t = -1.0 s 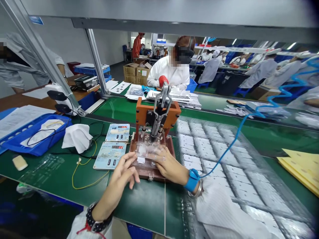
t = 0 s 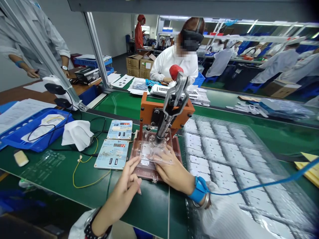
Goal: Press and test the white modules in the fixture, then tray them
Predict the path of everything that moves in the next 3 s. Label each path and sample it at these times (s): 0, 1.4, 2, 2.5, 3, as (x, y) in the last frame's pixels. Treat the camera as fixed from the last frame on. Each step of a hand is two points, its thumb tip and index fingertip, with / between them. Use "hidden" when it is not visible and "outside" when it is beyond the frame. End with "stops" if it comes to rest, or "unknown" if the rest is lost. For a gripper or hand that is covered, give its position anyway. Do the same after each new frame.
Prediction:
red-handled press lever: (176, 72) (176, 72) (176, 72) (183, 58) (169, 160)
left hand: (140, 174)/(138, 157) (140, 183)/(145, 187) (154, 182)/(156, 164) (135, 189)/(141, 174) (122, 162)/(124, 133)
right hand: (157, 162)/(146, 158) (160, 165)/(152, 154) (193, 144)/(187, 136) (183, 27)/(181, 47) (172, 159)/(152, 158)

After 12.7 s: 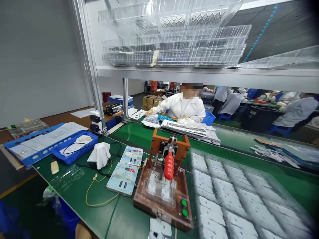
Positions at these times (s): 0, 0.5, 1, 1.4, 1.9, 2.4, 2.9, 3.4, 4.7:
red-handled press lever: (169, 166) (174, 157) (180, 115) (175, 120) stops
flat white module: (166, 191) (166, 191) (166, 191) (166, 191) (168, 193) (243, 206) outside outside outside

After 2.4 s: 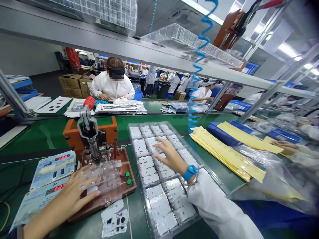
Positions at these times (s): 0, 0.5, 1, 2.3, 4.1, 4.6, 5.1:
flat white module: (93, 187) hidden hidden (92, 187) hidden (184, 153) (189, 160)
flat white module: (159, 150) (193, 156) (193, 164) (186, 163) hidden hidden hidden
left hand: (95, 194)/(97, 180) (94, 190)/(99, 180) (94, 192)/(99, 183) (98, 196)/(102, 176) (81, 210)/(87, 196) unknown
right hand: (155, 156)/(154, 148) (190, 155)/(190, 154) (199, 166)/(189, 164) (184, 163)/(180, 160) (102, 192)/(99, 180) (182, 153)/(183, 150) (193, 161)/(186, 160)

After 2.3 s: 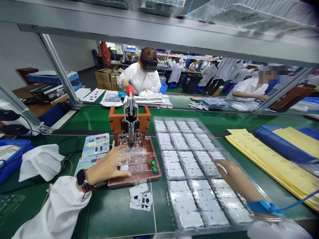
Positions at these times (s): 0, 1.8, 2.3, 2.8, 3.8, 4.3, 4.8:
flat white module: (124, 165) hidden (219, 155) (224, 164) hidden hidden hidden
flat white module: (139, 189) (139, 189) hidden hidden (139, 195) (129, 198) (124, 214)
flat white module: hidden hidden hidden hidden (147, 203) (147, 194) (142, 165)
left hand: (130, 174)/(132, 159) (116, 181)/(120, 171) unknown
right hand: (217, 166)/(211, 161) (132, 172)/(129, 162) (216, 155)/(217, 151) (230, 167)/(218, 163) (150, 209)/(143, 201) (156, 187)/(151, 190) (145, 167)/(143, 163)

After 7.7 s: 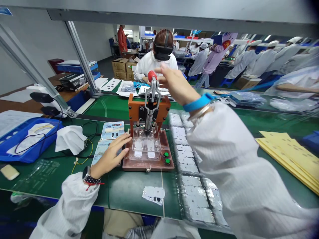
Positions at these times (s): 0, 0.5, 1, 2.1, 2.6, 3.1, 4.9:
red-handled press lever: (153, 77) (157, 75) (152, 121) (153, 131) stops
left hand: (128, 148)/(132, 138) (117, 157)/(117, 132) (117, 160)/(120, 135) (112, 159)/(115, 134) (130, 193)/(133, 176) (143, 187)/(146, 181) unknown
right hand: (158, 64)/(151, 77) (148, 87)/(144, 38) (152, 147)/(134, 140) (161, 202)/(150, 188) (153, 201)/(150, 189) (155, 200)/(150, 191) unknown

